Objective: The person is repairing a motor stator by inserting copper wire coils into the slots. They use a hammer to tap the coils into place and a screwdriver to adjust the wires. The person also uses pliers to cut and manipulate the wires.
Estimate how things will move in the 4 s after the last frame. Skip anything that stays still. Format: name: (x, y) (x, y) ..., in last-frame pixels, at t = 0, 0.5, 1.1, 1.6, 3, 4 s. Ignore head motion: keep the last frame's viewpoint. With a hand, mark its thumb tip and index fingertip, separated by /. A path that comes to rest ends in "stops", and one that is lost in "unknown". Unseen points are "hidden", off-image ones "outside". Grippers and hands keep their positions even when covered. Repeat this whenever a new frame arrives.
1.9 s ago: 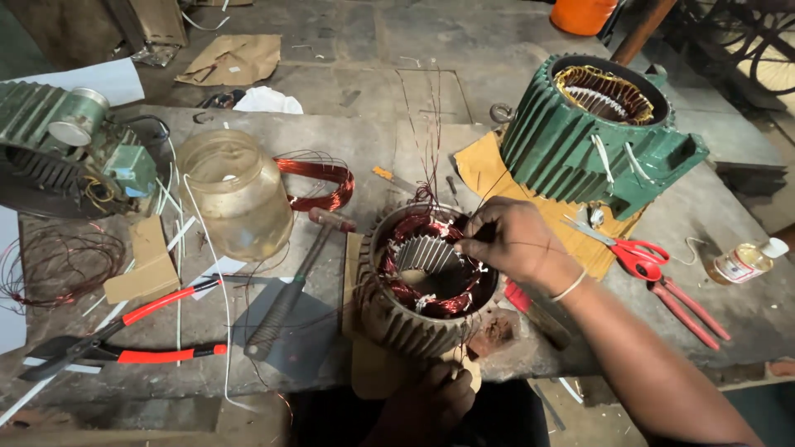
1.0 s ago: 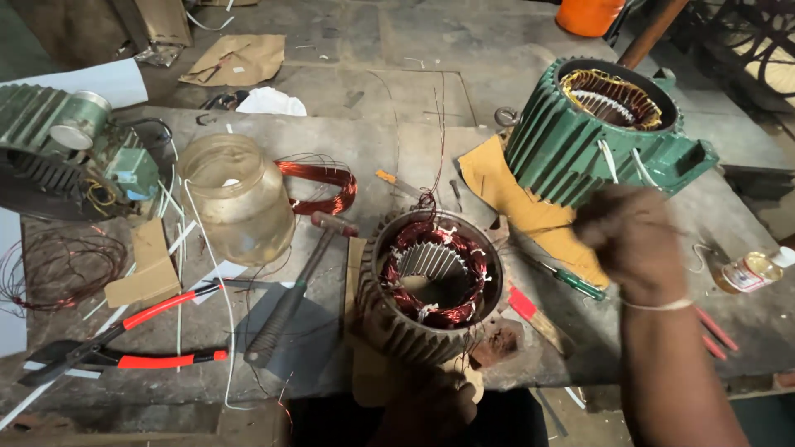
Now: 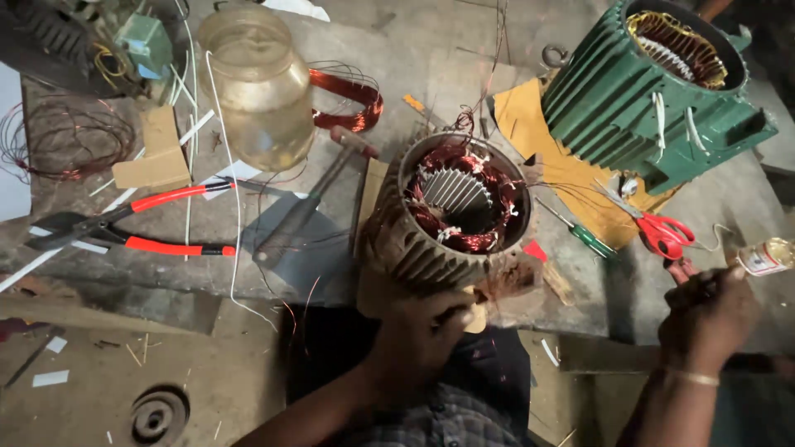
left hand: (459, 318)/(461, 305) (475, 311)/(481, 296) (487, 314)/(484, 297) (565, 305)/(574, 294) (518, 273)/(539, 266) (507, 302)/(532, 293)
right hand: (721, 284)/(698, 286) (498, 317)/(504, 304) (557, 316)/(543, 313) (578, 321)/(570, 306) (721, 359)/(720, 335) (575, 310)/(567, 302)

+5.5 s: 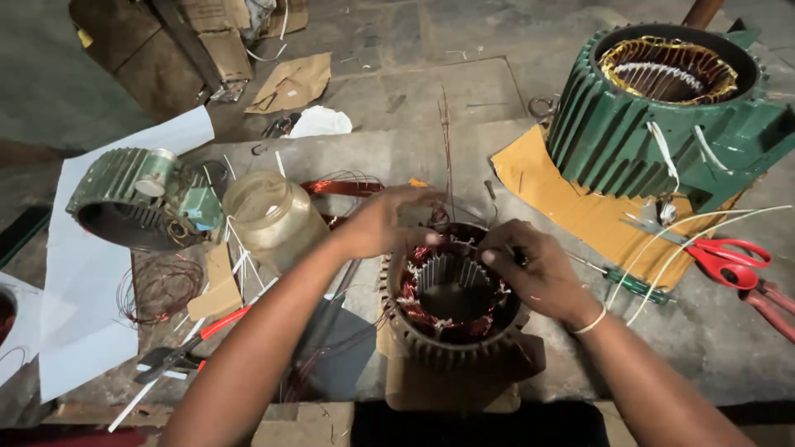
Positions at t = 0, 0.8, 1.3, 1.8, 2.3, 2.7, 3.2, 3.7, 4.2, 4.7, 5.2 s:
grey motor stator with copper windings: (452, 296) (450, 299) (453, 297) (453, 297) (453, 297) (458, 308) (464, 312) (467, 311) (468, 307) stops
left hand: (436, 243)/(442, 192) (437, 216)/(440, 220) (367, 250)/(380, 223) (352, 282)/(368, 246) (400, 386)/(403, 347) (417, 336)/(409, 309) (440, 344)/(433, 322) (463, 337)/(480, 318) (459, 340)/(482, 325) (474, 310)/(479, 304) (467, 331)/(485, 328)
right hand: (489, 258)/(487, 251) (489, 263)/(489, 255) (518, 232)/(499, 218) (613, 262)/(613, 241) (587, 284)/(589, 279) (573, 292)/(574, 285) (568, 311)/(562, 296) (558, 322)/(541, 304) (556, 328)/(544, 319) (560, 336)/(549, 319) (561, 337)/(549, 320)

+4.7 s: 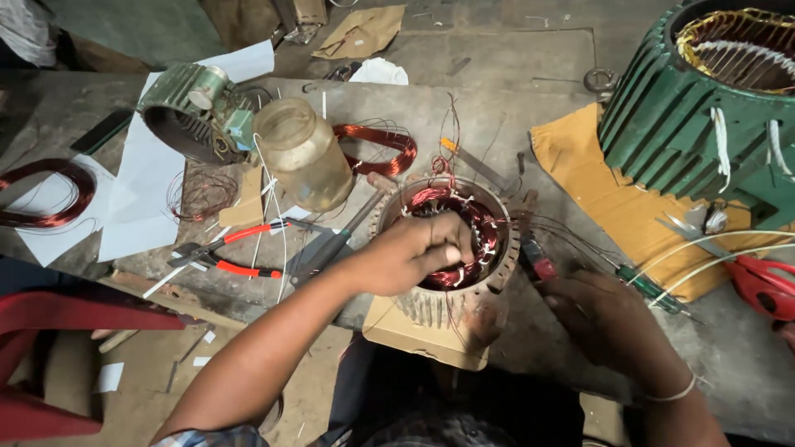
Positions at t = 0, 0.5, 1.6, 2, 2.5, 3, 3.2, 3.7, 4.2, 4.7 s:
grey motor stator with copper windings: (447, 246) (445, 246) (435, 249) (434, 254) (434, 254) (453, 244) (449, 260) (454, 261) (449, 244) (464, 234)
left hand: (458, 256)/(464, 251) (442, 271)/(460, 270) (393, 187)/(371, 151) (456, 258)/(449, 180) (472, 214)/(463, 209) (458, 128)/(474, 141) (495, 136)/(503, 146) (551, 151)/(531, 18) (389, 198)/(395, 182) (415, 241)/(415, 223)
right hand: (551, 308)/(545, 289) (553, 310)/(546, 291) (465, 204)/(471, 188) (508, 149)/(495, 164) (437, 144)/(424, 145) (473, 237)/(490, 153) (443, 230)/(462, 160) (452, 186)/(444, 157) outside/(735, 18) (529, 147)/(508, 158)

